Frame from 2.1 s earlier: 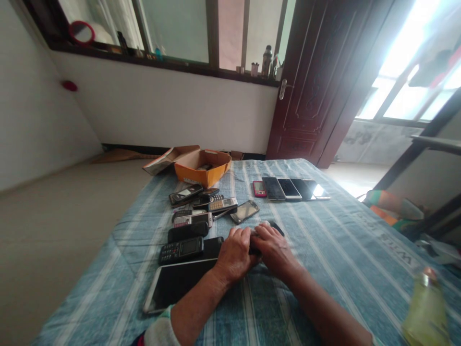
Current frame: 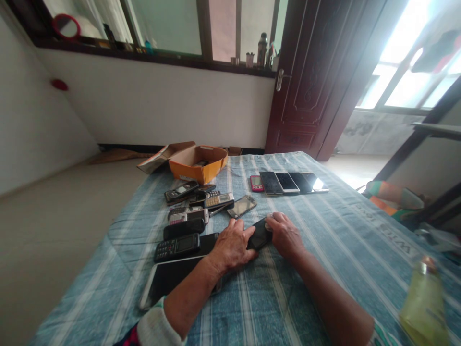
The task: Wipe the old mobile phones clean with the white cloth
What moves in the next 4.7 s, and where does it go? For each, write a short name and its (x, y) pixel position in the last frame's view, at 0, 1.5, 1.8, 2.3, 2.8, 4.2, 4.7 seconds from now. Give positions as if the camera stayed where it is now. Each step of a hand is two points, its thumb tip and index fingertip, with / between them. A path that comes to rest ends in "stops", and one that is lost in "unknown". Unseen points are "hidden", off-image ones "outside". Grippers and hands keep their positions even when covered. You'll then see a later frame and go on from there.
white cloth: (268, 224) (275, 221) (248, 234) (259, 231) (266, 227) hidden hidden
left hand: (255, 254)/(255, 234) (254, 253)/(249, 231) (254, 250)/(250, 231) (255, 252)/(248, 237) (254, 253)/(249, 239) (250, 249)/(248, 221) (249, 248)/(249, 217)
right hand: (272, 225)/(264, 225) (282, 222)/(270, 217) (249, 246)/(244, 252) (263, 241)/(254, 239) (268, 236)/(261, 229) (252, 231)/(246, 234) (252, 227)/(246, 229)

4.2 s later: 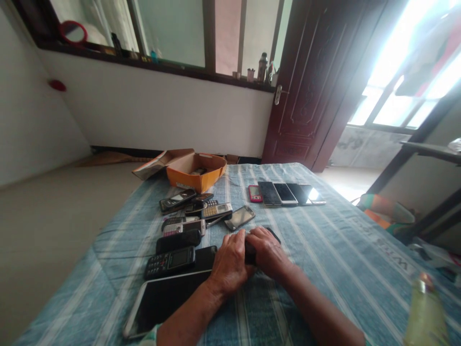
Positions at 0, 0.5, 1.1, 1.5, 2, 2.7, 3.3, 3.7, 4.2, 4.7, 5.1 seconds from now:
black smartphone: (252, 250) (251, 249) (257, 247) (255, 248) (258, 243) (248, 245) (250, 239) (254, 235) (250, 236) stops
white cloth: hidden hidden (265, 226) (262, 231) (250, 248) (256, 241) (260, 231) (275, 223) (261, 224) (263, 225) (255, 230)
left hand: (250, 265)/(247, 234) (248, 263)/(249, 230) (244, 262)/(249, 233) (246, 263)/(247, 248) (243, 260)/(246, 254) (248, 252)/(242, 256) (247, 241)/(244, 251) (245, 238)/(245, 244) (245, 237)/(245, 242) (243, 236)/(248, 226) (241, 241)/(249, 229)
right hand: (252, 244)/(245, 248) (251, 240)/(246, 242) (272, 226)/(264, 228) (270, 235)/(260, 231) (257, 267)/(243, 255) (263, 252)/(252, 242) (269, 231)/(256, 228) (284, 222)/(272, 217) (270, 226)/(259, 220) (272, 227)/(263, 219) (257, 242)/(247, 238)

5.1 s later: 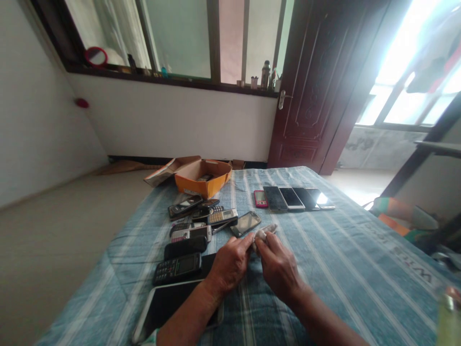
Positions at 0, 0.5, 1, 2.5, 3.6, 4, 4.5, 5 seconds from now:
white cloth: (261, 235) (260, 240) (261, 241) (274, 231) (275, 225) (279, 233) (272, 221) (272, 229)
right hand: (263, 248)/(253, 244) (265, 249)/(258, 258) (272, 246)/(258, 240) (283, 234)/(272, 224) (279, 237)/(271, 221) (284, 237)/(277, 233) (276, 234)/(265, 231) (276, 235)/(266, 231)

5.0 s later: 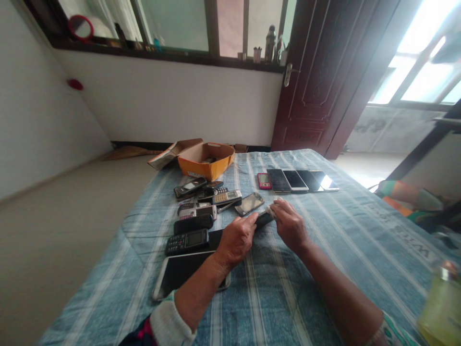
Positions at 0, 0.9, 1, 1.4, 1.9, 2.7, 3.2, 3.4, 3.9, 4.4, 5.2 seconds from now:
white cloth: (273, 208) (273, 204) (263, 208) (270, 208) (273, 206) (280, 207) (284, 206) (288, 205) (271, 204) (271, 203) (275, 202)
left hand: (253, 226)/(259, 216) (255, 225)/(259, 217) (255, 223)/(259, 221) (254, 226)/(259, 216) (254, 225)/(260, 215) (256, 225)/(260, 214) (257, 225)/(263, 213) (262, 226)/(265, 213) (264, 220)/(264, 217) (265, 220)/(264, 217) (266, 221)/(267, 220)
right hand: (277, 213)/(267, 210) (276, 212)/(264, 212) (267, 218)/(256, 216) (278, 210)/(267, 210) (284, 210)/(272, 203) (284, 211)/(276, 203) (286, 213)/(279, 203) (287, 209)/(285, 201) (276, 207)/(271, 205) (275, 204)/(268, 203) (277, 204)/(273, 203)

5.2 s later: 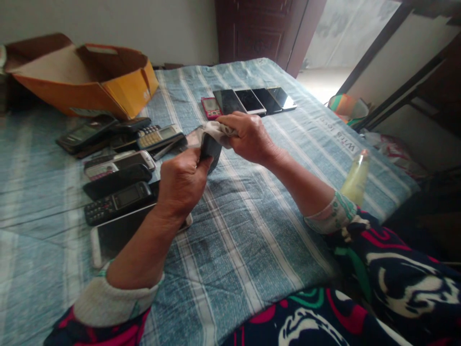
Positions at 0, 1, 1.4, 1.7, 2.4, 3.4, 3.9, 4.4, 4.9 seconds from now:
black smartphone: (210, 151) (210, 146) (212, 148) (210, 155) (209, 164) (202, 167) (201, 172) (207, 167) (207, 168)
white cloth: (218, 133) (229, 145) (233, 145) (228, 146) (222, 152) (204, 169) (205, 160) (194, 166) (222, 157)
left hand: (211, 158)/(213, 157) (212, 156)/(213, 155) (214, 158)/(216, 156) (214, 162)/(212, 154) (209, 166)/(210, 164) (203, 169)/(207, 174) (204, 170)/(207, 176) (201, 172)/(202, 182) (202, 176)/(205, 179)
right hand: (221, 134)/(217, 135) (229, 155)/(228, 154) (231, 154)/(231, 151) (235, 154)/(239, 152) (237, 147)/(234, 153) (210, 164)/(202, 174) (207, 153)/(203, 165) (199, 168)/(198, 178) (227, 150)/(225, 160)

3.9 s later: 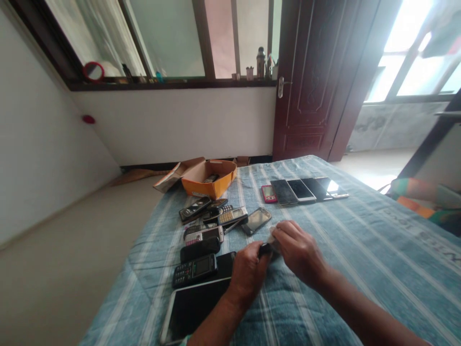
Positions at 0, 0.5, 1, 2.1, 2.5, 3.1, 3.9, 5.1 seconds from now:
white cloth: (274, 242) (263, 245) (285, 238) (287, 237) (264, 246) (278, 240) (268, 238) (264, 239)
right hand: (277, 237)/(271, 246) (267, 248)/(264, 258) (289, 232)/(287, 242) (292, 230)/(289, 241) (268, 250)/(266, 260) (285, 234)/(278, 244) (277, 241)/(271, 245) (273, 253)/(269, 258)

